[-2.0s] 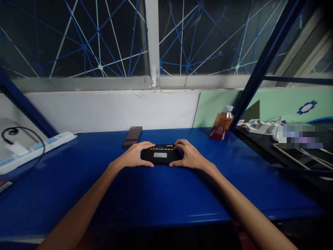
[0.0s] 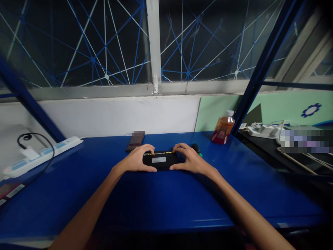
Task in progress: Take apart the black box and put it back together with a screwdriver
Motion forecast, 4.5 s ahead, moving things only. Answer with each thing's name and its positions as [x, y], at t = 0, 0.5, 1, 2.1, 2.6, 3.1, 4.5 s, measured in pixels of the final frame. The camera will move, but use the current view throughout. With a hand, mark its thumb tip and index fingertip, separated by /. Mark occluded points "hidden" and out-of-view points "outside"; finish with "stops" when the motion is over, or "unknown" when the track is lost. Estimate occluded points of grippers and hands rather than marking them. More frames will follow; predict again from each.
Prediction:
green and black screwdriver: [197, 151] [207, 155] [212, 155] stops
left hand: [153, 170]/[153, 156] [154, 174]/[154, 158] [155, 174]/[155, 159] [158, 173]/[157, 159] [157, 171]/[157, 158] [157, 172]/[157, 158] [146, 168]/[151, 156]

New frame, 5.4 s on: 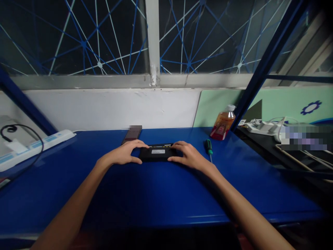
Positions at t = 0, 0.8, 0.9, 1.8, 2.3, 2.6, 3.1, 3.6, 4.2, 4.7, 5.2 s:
left hand: [142, 162]/[150, 148] [154, 163]/[157, 146] [155, 163]/[156, 146] [157, 161]/[161, 148] [150, 161]/[159, 148] [161, 163]/[167, 149] [161, 167]/[166, 152] [162, 166]/[166, 152] [162, 164]/[166, 151] [162, 165]/[165, 154] [156, 166]/[159, 146]
right hand: [169, 159]/[169, 148] [169, 162]/[168, 149] [169, 162]/[167, 149] [173, 159]/[174, 142] [171, 167]/[170, 142] [171, 161]/[169, 144] [171, 164]/[169, 146] [170, 163]/[169, 146] [172, 162]/[169, 146] [171, 164]/[169, 146] [171, 169]/[168, 146]

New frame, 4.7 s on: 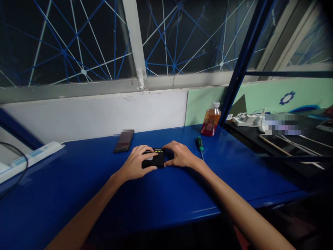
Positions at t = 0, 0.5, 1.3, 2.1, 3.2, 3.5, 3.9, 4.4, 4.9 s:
left hand: [156, 167]/[158, 156] [150, 170]/[152, 149] [130, 166]/[137, 151] [133, 168]/[136, 153] [134, 166]/[136, 153] [134, 166]/[136, 152] [134, 167]/[140, 149] [138, 169]/[142, 150] [139, 168]/[144, 151]

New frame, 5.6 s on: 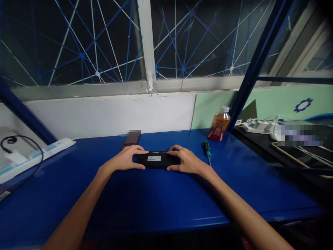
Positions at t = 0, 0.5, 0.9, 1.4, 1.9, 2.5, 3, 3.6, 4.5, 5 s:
left hand: [144, 168]/[149, 153] [149, 171]/[154, 153] [150, 169]/[155, 154] [155, 172]/[157, 154] [163, 172]/[159, 157] [161, 172]/[159, 158] [157, 170]/[157, 158] stops
right hand: [168, 169]/[166, 153] [166, 170]/[165, 153] [165, 172]/[166, 155] [163, 171]/[163, 154] [163, 170]/[165, 155] [162, 171]/[166, 156] [163, 170]/[167, 156] [170, 156]/[174, 153] [165, 172]/[170, 154] [166, 173]/[171, 155]

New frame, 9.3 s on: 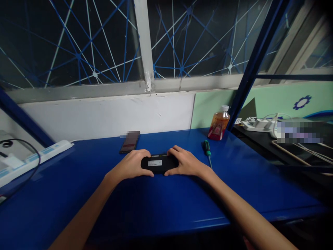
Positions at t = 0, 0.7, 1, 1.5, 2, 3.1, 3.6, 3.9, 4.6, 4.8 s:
black box with white label: [158, 164] [157, 162] [157, 162] [157, 162] [154, 167] [160, 177] stops
left hand: [153, 175]/[152, 159] [157, 173]/[155, 159] [156, 172]/[155, 160] [154, 169]/[154, 161] [150, 158]/[153, 154] [159, 166]/[154, 165] [161, 166]/[154, 167] [161, 167]/[153, 167] [158, 169]/[153, 167] [158, 169]/[152, 167]
right hand: [166, 177]/[167, 156] [166, 170]/[165, 155] [166, 170]/[165, 155] [167, 167]/[167, 154] [164, 173]/[166, 155] [168, 205]/[158, 154] [169, 203]/[158, 158] [170, 201]/[157, 156] [172, 199]/[160, 157] [172, 198]/[159, 160]

